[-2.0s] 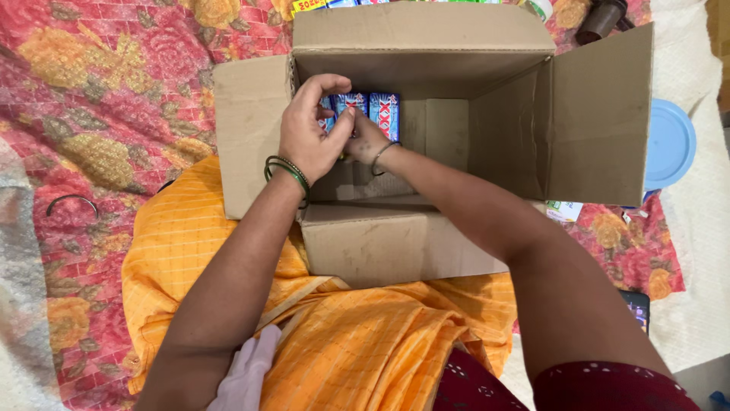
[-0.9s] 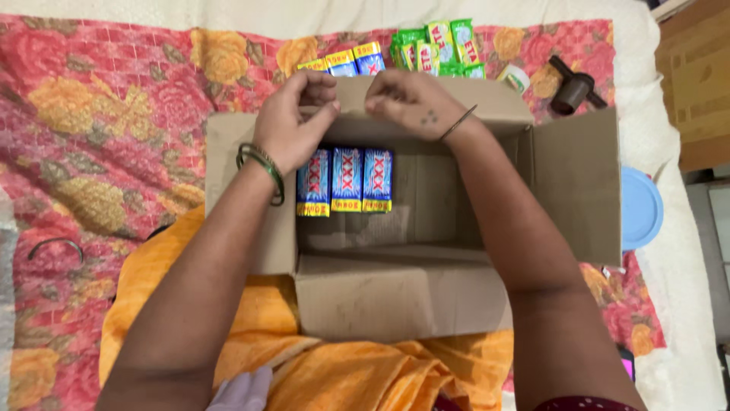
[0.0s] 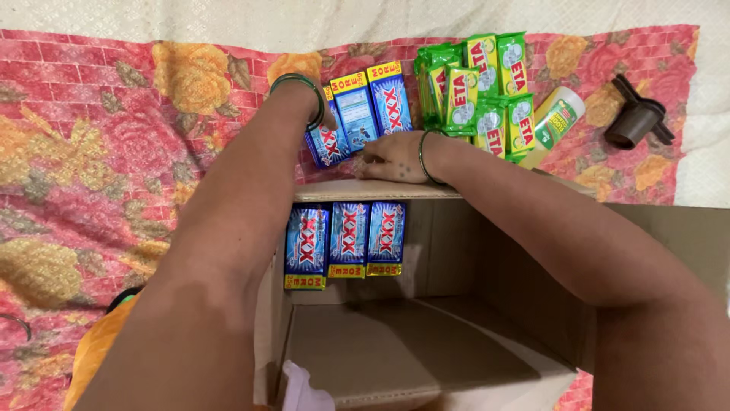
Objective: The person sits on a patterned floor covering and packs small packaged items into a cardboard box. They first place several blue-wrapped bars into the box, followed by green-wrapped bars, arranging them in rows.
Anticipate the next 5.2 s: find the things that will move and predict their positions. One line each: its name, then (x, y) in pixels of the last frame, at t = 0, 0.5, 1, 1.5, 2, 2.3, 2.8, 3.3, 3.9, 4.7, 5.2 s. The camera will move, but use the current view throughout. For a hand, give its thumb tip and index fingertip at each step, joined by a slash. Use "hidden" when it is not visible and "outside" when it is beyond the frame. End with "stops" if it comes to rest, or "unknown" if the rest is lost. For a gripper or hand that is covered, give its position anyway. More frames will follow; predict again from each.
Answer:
blue XXX soap bar: (326, 139) (326, 153) (357, 90) (396, 253) (342, 315) (348, 312) (386, 287) (417, 234) (394, 230) (390, 237) (392, 237)
blue XXX soap bar: hidden hidden (348, 120) (425, 239) (362, 240) (355, 234) (352, 312) (362, 249) (356, 234) (353, 241) (351, 241)
blue XXX soap bar: hidden hidden hidden (323, 266) hidden hidden hidden (312, 256) (313, 239) (309, 248) (307, 246)
left hand: (327, 128)/(311, 92) (336, 157)/(321, 129) (354, 88)/(324, 80) (355, 206)/(359, 189) (328, 251)/(330, 227) (337, 260)/(339, 235) (381, 283)/(374, 241) (346, 250)/(363, 208) (331, 238)/(358, 203) (337, 240)/(356, 202) (376, 266)/(404, 238)
right hand: (358, 177)/(369, 168) (358, 171)/(369, 156) (381, 122)/(386, 112) (441, 203)/(435, 177) (376, 226)/(374, 207) (363, 220)/(372, 199) (416, 230)/(395, 209) (417, 211)/(430, 189) (391, 211)/(412, 181) (382, 227)/(389, 216) (410, 266)/(412, 237)

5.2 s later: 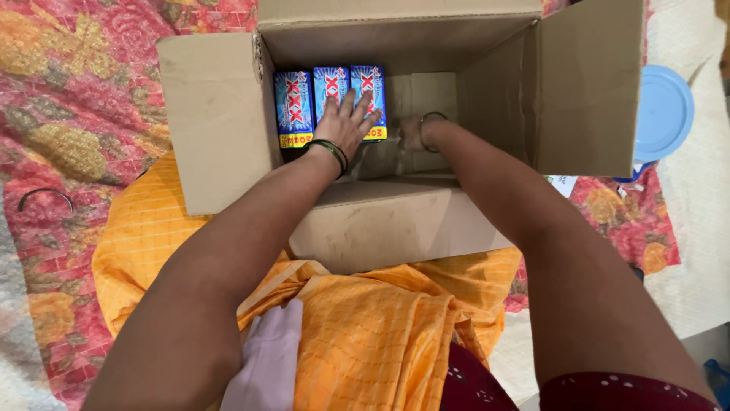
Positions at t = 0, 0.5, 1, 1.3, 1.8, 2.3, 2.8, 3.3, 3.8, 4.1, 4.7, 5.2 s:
blue XXX soap bar: outside outside outside outside (331, 16) (335, 34) (339, 37) (343, 39) (347, 42) outside (386, 27) (405, 79)
blue XXX soap bar: hidden hidden hidden hidden hidden hidden hidden hidden hidden outside (345, 71) (322, 94)
left hand: (359, 136)/(381, 107) (355, 140)/(376, 106) (385, 99)/(395, 74) outside outside (335, 21)/outside (333, 6)/(322, 2) (339, 35)/(334, 25) (313, 48)/(323, 40) outside (372, 28)/(345, 16) (308, 44)/(313, 48)
right hand: (394, 148)/(396, 127) (381, 149)/(388, 134) (395, 111)/(396, 103) outside (354, 25)/(356, 15) (354, 24)/(348, 13) (350, 24)/(352, 13) (354, 22)/(358, 17) (348, 2)/outside outside (395, 48)/(396, 22) (412, 85)/(418, 79)

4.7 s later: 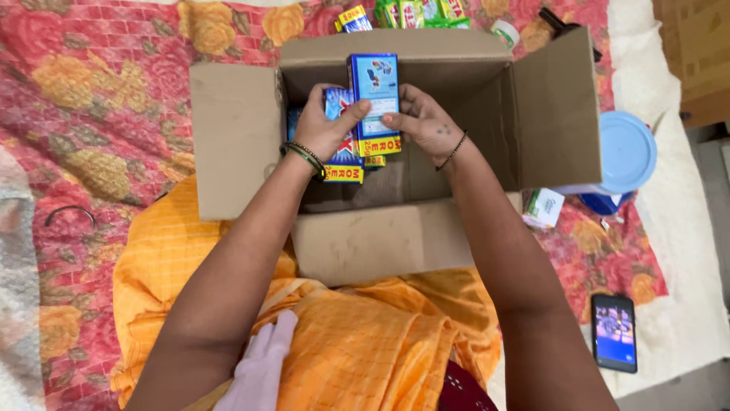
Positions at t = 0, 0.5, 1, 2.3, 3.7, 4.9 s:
blue XXX soap bar: (375, 103) (392, 141) (373, 128) (363, 141) (363, 130) (363, 130)
blue XXX soap bar: (342, 135) (323, 152) (325, 153) (334, 143) (334, 121) (334, 121)
blue XXX soap bar: (354, 19) (354, 19) (354, 19) (354, 19) (355, 54) (356, 97)
left hand: (364, 103)/(343, 94) (312, 114)/(316, 117) (309, 118)/(314, 121) (337, 136)/(316, 106) (361, 25)/(344, 13) (364, 100)/(360, 89)
right hand: (383, 118)/(383, 99) (398, 145)/(403, 141) (375, 149)/(388, 127) (354, 167)/(373, 117) (364, 67)/(364, 53) (352, 59)/(361, 48)

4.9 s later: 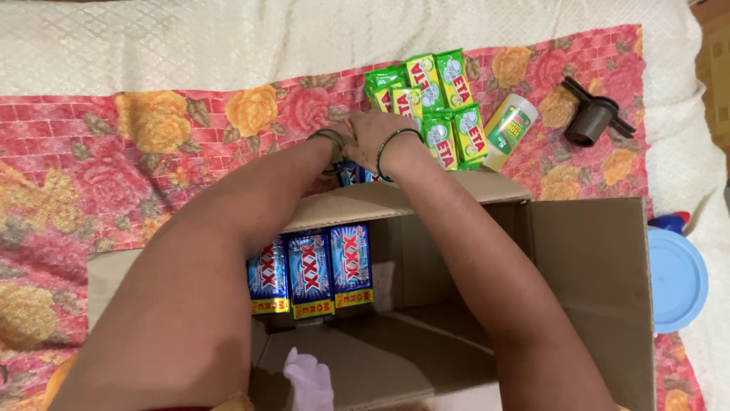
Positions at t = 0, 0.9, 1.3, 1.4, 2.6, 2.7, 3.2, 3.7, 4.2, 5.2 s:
open cardboard box: (388, 306) (388, 306) (388, 306) (388, 306) (388, 306) (388, 306) (388, 306) (388, 306) (388, 306) (402, 276)
blue XXX soap bar: (356, 171) (287, 176) (210, 225) (225, 228) (203, 231) (202, 233) (207, 225) (244, 240) (339, 239) (326, 248)
blue XXX soap bar: hidden (329, 237) (297, 254) (291, 253) (279, 245) stops
left hand: (366, 159)/(362, 140) (245, 219)/(267, 189) (177, 264)/(199, 232) (195, 265)/(206, 236) (179, 260)/(199, 243) (179, 260)/(198, 243) (182, 252)/(203, 237) (224, 271)/(230, 251) (314, 340)/(294, 316) (248, 252)/(217, 211)
right hand: (349, 149)/(361, 129) (336, 219)/(335, 187) (308, 253)/(325, 214) (299, 254)/(317, 219) (355, 281)/(354, 272) (345, 280)/(342, 269) (405, 281)/(400, 266) (370, 259)/(369, 237) (369, 230)/(360, 208) (317, 283)/(318, 256)

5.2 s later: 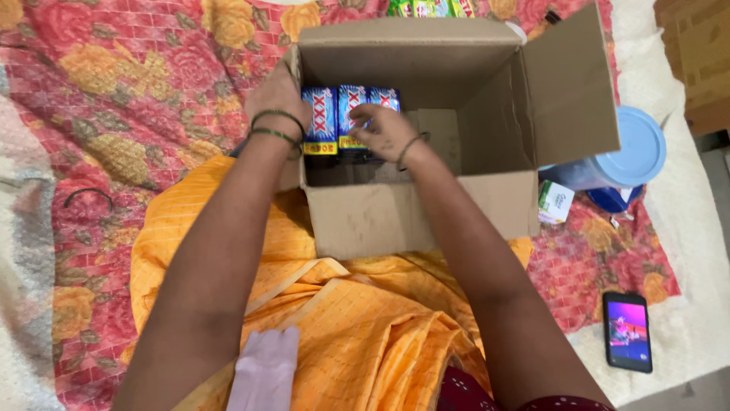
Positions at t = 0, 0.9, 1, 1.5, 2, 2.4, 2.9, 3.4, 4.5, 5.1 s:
open cardboard box: (416, 128) (414, 126) (412, 125) (414, 126) (397, 126) (407, 125) (307, 68) (249, 106) (231, 85) (231, 85)
green ETA soap bar: hidden hidden hidden hidden hidden hidden hidden (484, 55) (459, 54) (424, 110)
green ETA soap bar: hidden hidden hidden hidden hidden hidden hidden (464, 61) (435, 65) (398, 118)
green ETA soap bar: hidden hidden hidden hidden hidden hidden hidden hidden (410, 80) (374, 119)
green ETA soap bar: hidden hidden hidden hidden hidden hidden hidden (442, 38) (413, 37) (412, 58)
left hand: (300, 103)/(279, 68) (306, 88)/(301, 50) (304, 90)/(297, 41) (314, 96)/(278, 71) (288, 97)/(277, 95) (291, 97)/(276, 93) (140, 63)/(106, 69) (114, 99)/(83, 97) (432, 66)/(406, 73) (400, 117)/(382, 119)
right hand: (351, 134)/(351, 118) (460, 138)/(470, 119) (462, 130)/(470, 112) (580, 111)/(647, 79) (501, 138)/(539, 118) (531, 121)/(532, 111) (464, 24)/(466, 15) (380, 63)/(380, 44) (459, 44)/(467, 50) (418, 102)/(429, 96)

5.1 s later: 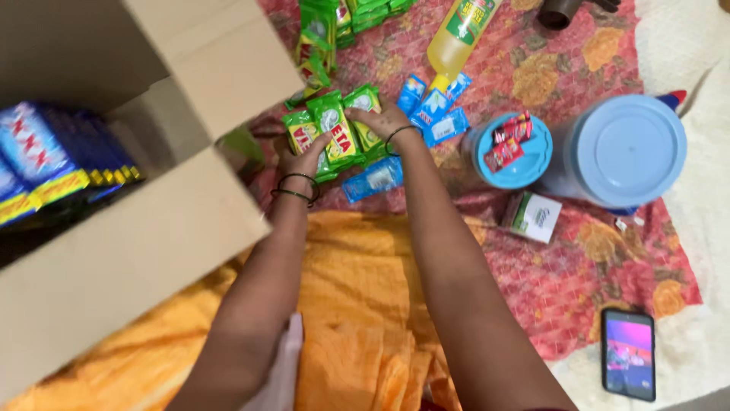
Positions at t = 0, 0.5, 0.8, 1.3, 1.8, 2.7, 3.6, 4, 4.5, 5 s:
green ETA soap bar: (366, 118) (382, 131) (387, 135) (387, 135) (372, 137) outside (52, 77) (13, 110) (5, 100) (83, 93)
green ETA soap bar: (335, 131) (353, 136) (359, 144) (349, 147) (344, 135) hidden (98, 112) (232, 110) hidden hidden
green ETA soap bar: hidden hidden hidden hidden hidden (224, 113) (195, 137) (182, 148) hidden hidden
green ETA soap bar: (305, 137) (320, 165) (314, 192) (306, 199) (292, 211) hidden hidden hidden hidden hidden
left hand: (329, 136)/(316, 134) (326, 174)/(313, 161) (304, 196)/(292, 181) (287, 187)/(280, 177) (334, 281)/(337, 227) outside (13, 112)/(20, 76) outside outside outside/(2, 66)
right hand: (351, 115)/(375, 96) (386, 152)/(402, 135) (357, 191)/(366, 168) (296, 214)/(307, 179) (372, 146)/(373, 132) (202, 105)/(191, 85) (56, 167)/(18, 83) (210, 136)/(226, 97) (168, 121)/(179, 92) (47, 117)/outside

